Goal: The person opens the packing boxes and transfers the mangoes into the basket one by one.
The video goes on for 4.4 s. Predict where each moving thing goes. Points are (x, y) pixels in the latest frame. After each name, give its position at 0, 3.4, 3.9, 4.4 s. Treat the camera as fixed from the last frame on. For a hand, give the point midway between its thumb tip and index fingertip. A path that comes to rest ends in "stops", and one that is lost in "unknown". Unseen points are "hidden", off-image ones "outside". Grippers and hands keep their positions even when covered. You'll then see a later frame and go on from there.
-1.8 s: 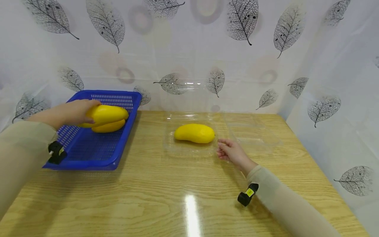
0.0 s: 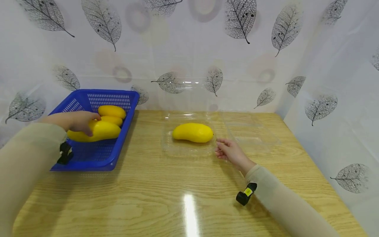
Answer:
large yellow mango: (95, 132) hidden (103, 137) (103, 137)

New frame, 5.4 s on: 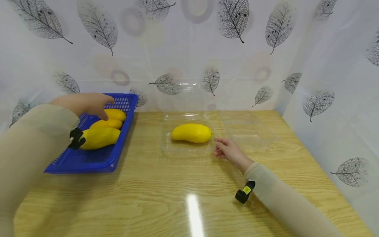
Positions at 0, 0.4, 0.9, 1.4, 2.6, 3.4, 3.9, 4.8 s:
left hand: (111, 112) (120, 111) (141, 111) (165, 117) (193, 126) (196, 130) (198, 134) (197, 137)

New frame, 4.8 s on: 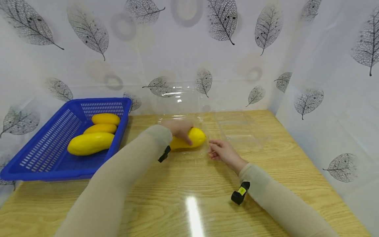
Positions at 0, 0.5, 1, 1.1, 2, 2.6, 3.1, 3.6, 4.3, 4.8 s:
large yellow mango: (185, 139) (185, 134) (182, 130) (181, 130) (172, 127) (161, 118) (152, 112) (138, 109) (111, 110) (94, 118)
left hand: (191, 138) (191, 134) (188, 131) (187, 131) (180, 127) (169, 117) (158, 110) (146, 106) (118, 105) (101, 113)

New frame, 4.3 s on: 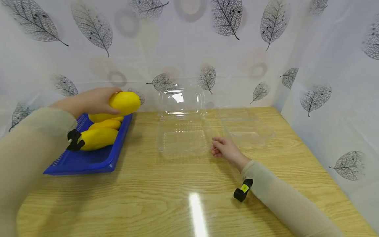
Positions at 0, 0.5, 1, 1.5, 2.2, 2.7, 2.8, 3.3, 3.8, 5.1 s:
large yellow mango: (115, 107) (98, 114) (90, 125) (88, 135) (88, 143) (88, 146) (88, 146) (89, 147) (89, 147) hidden
left hand: (122, 102) (105, 110) (98, 122) (98, 131) (100, 140) (99, 142) (99, 143) stops

